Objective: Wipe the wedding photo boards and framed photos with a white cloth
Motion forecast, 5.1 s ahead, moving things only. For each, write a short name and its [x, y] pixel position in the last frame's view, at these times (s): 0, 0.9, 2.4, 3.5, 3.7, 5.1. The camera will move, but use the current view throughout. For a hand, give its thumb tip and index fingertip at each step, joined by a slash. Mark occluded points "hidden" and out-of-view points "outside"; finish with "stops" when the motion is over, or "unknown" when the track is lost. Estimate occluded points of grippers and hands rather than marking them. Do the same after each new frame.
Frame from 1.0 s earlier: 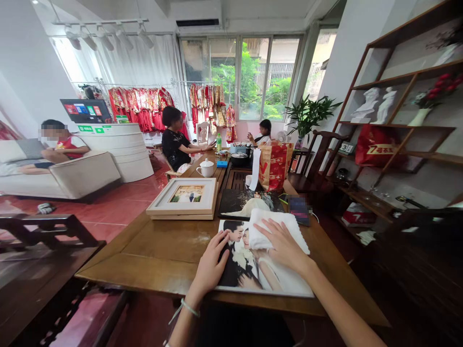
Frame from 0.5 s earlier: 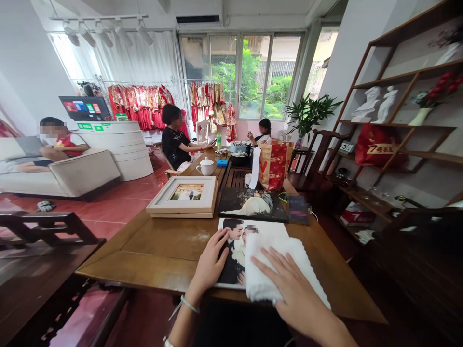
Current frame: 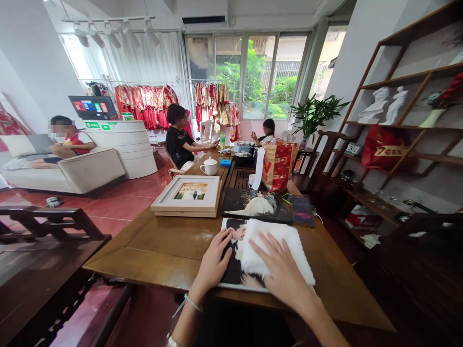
white cloth: [276, 251] [254, 288] [291, 264] [285, 237] [287, 262] [284, 230]
right hand: [275, 278]/[250, 242] [226, 330]/[222, 275] [293, 298]/[259, 258] [281, 252]/[264, 230] [293, 292]/[259, 254] [278, 246]/[264, 224]

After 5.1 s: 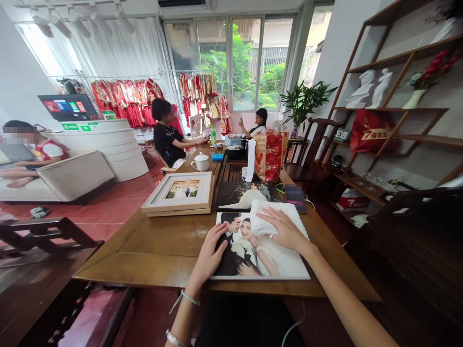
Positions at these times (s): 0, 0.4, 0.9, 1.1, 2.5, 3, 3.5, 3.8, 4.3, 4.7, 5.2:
white cloth: [277, 220] [281, 278] [248, 274] [265, 253] [291, 277] [283, 217] [291, 271] [278, 226] [271, 271] [280, 221] [291, 247]
right hand: [272, 235]/[257, 216] [284, 313]/[249, 271] [236, 309]/[220, 259] [256, 280]/[240, 245] [282, 308]/[261, 272] [276, 231]/[263, 212] [286, 302]/[261, 264] [270, 244]/[257, 222] [275, 303]/[241, 266] [267, 233]/[260, 216] [274, 260]/[263, 235]

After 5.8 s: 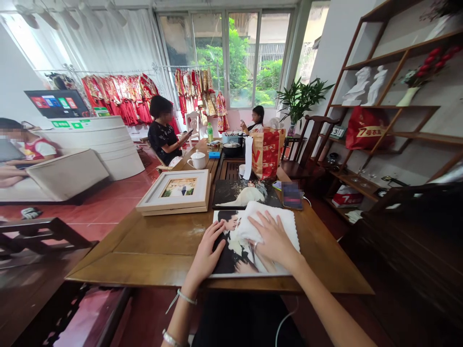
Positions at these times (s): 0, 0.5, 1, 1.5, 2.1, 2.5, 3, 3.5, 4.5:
white cloth: [268, 225] [251, 268] [234, 213] [265, 213] [265, 247] [252, 248] [282, 240] [282, 229] [276, 234]
right hand: [252, 240]/[248, 218] [237, 302]/[224, 260] [222, 219]/[219, 214] [260, 228]/[246, 211] [263, 274]/[240, 242] [246, 278]/[224, 244] [278, 256]/[261, 228] [285, 250]/[263, 224] [273, 256]/[255, 228]

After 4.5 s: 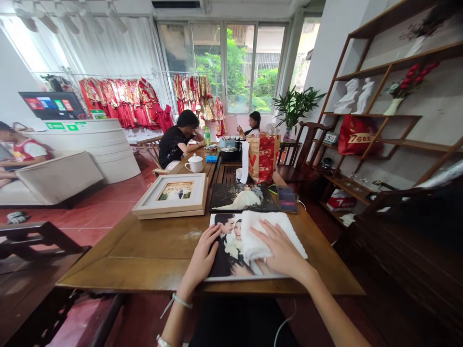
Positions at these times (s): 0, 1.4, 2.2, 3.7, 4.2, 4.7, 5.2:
white cloth: [271, 237] [272, 236] [253, 224] [299, 249] [303, 248] stops
white wedding photo board with yellow stand: [248, 245] [247, 246] [246, 246] [238, 247] [228, 242] [255, 223] [223, 249]
left hand: [216, 241]/[224, 229] [217, 241]/[224, 229] [218, 242]/[225, 230] [209, 237]/[194, 227] [196, 223]/[189, 214] [212, 240]/[213, 233] [191, 237]/[191, 234]
right hand: [268, 258]/[250, 231] [268, 257]/[252, 225] [242, 236]/[238, 220] [297, 279]/[290, 246] [242, 269]/[223, 244] [276, 236]/[278, 224] [275, 280]/[283, 251]

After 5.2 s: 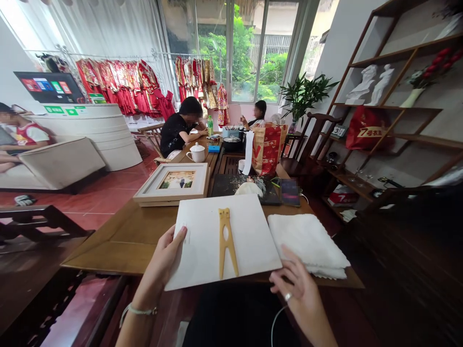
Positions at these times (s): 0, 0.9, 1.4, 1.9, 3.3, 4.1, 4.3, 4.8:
white cloth: [307, 244] [307, 244] [307, 244] [307, 244] [300, 221] [292, 260] [281, 232] [284, 240]
white wedding photo board with yellow stand: [224, 239] [232, 241] [238, 238] [240, 236] [245, 237] stops
left hand: [192, 226]/[192, 223] [207, 223]/[201, 222] [209, 231]/[205, 223] [209, 230]/[207, 223] [220, 236]/[223, 221] stops
right hand: [276, 272]/[285, 244] [279, 279]/[267, 256] [293, 278]/[273, 251] [293, 277]/[275, 249] [308, 240]/[297, 217] [297, 286]/[263, 249] [285, 251]/[261, 224] [289, 265]/[259, 233]

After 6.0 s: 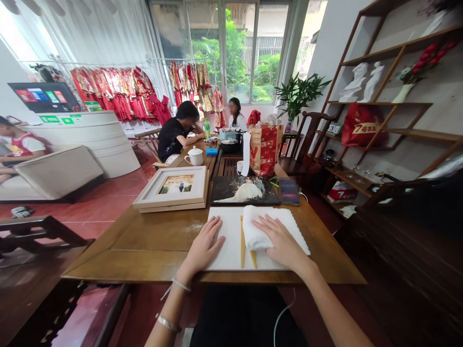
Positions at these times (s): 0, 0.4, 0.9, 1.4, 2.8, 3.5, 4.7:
white cloth: [273, 229] [255, 245] [251, 231] [252, 248] [264, 241] [286, 262] [275, 213]
right hand: [272, 248]/[252, 222] [253, 271]/[230, 241] [239, 247]/[230, 224] [248, 270]/[230, 243] [270, 267]/[241, 238] [292, 290]/[258, 255] [279, 226]/[258, 208]

